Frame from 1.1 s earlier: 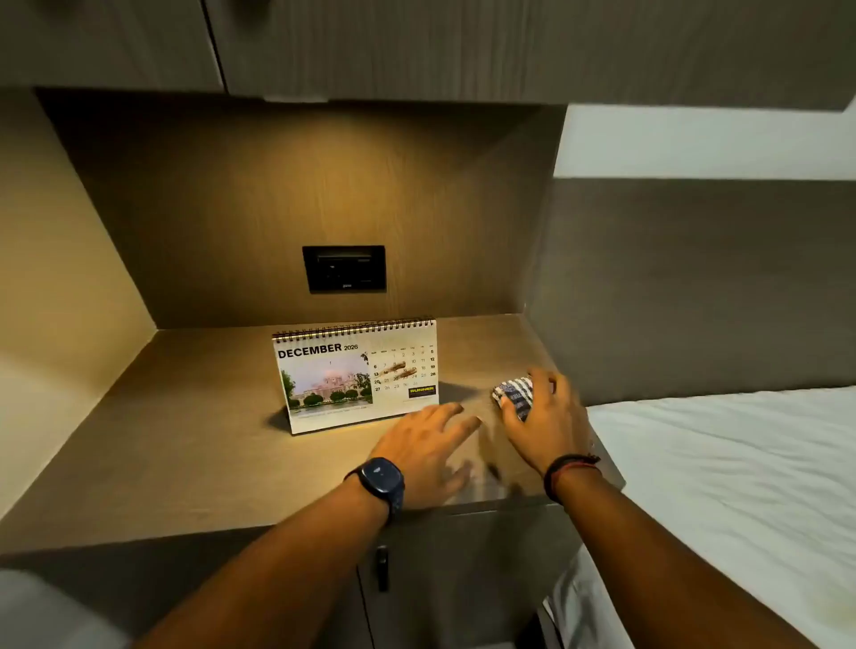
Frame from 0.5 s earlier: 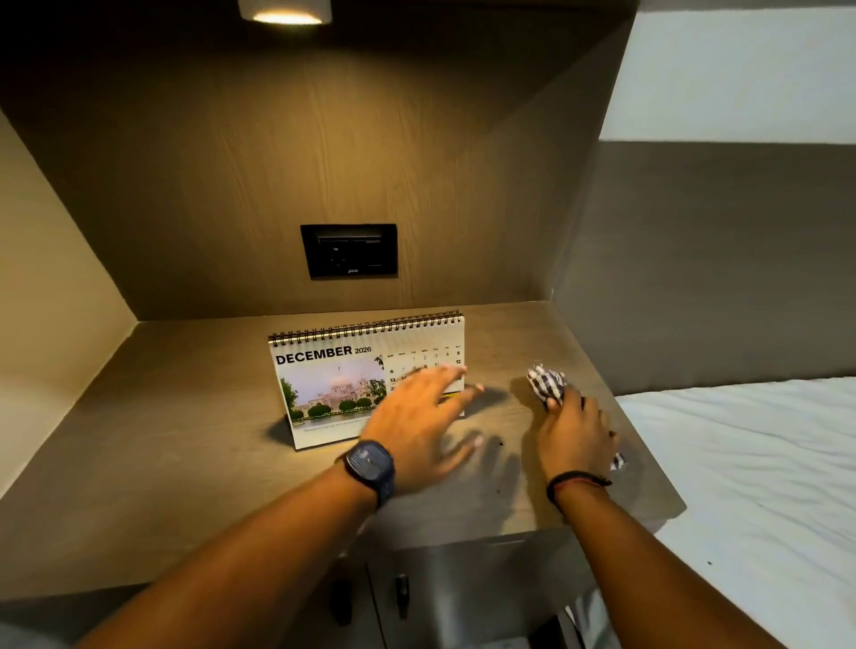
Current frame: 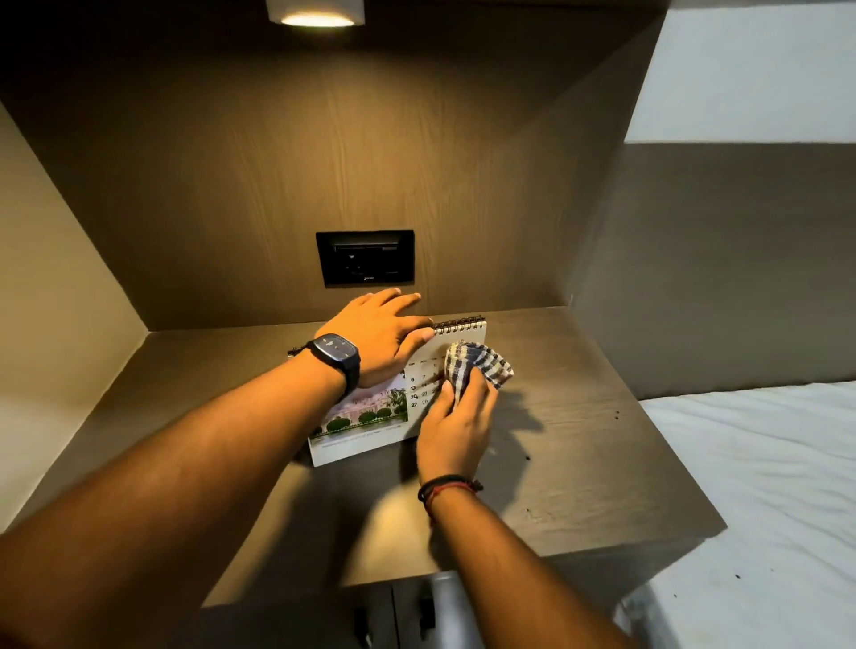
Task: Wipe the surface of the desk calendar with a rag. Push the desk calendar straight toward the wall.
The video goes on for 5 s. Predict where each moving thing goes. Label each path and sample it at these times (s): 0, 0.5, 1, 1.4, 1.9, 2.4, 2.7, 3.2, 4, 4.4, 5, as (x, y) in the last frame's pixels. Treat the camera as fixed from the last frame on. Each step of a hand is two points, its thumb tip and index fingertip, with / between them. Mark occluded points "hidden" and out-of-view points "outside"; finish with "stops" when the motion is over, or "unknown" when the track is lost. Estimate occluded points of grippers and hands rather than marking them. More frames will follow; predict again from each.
checkered rag: (472, 367) (457, 377) (415, 396) (424, 395) (396, 414) (411, 411) (403, 415) (410, 415) (360, 438) (505, 406) (586, 433)
left hand: (428, 330)/(431, 317) (428, 329)/(433, 313) (427, 329)/(431, 315) (428, 329)/(432, 314) (429, 337)/(435, 303) (430, 340)/(433, 307) (429, 341)/(434, 307) (429, 341)/(435, 304) (428, 342)/(435, 305) (442, 352)/(433, 282) (580, 506)/(547, 418)
right hand: (451, 387)/(469, 366) (448, 393)/(461, 369) (420, 407)/(422, 388) (431, 401)/(436, 384) (407, 422)/(405, 415) (426, 415)/(428, 402) (416, 422)/(414, 408) (425, 417)/(425, 402) (371, 442)/(375, 446) (506, 410)/(504, 388) (576, 447)/(578, 409)

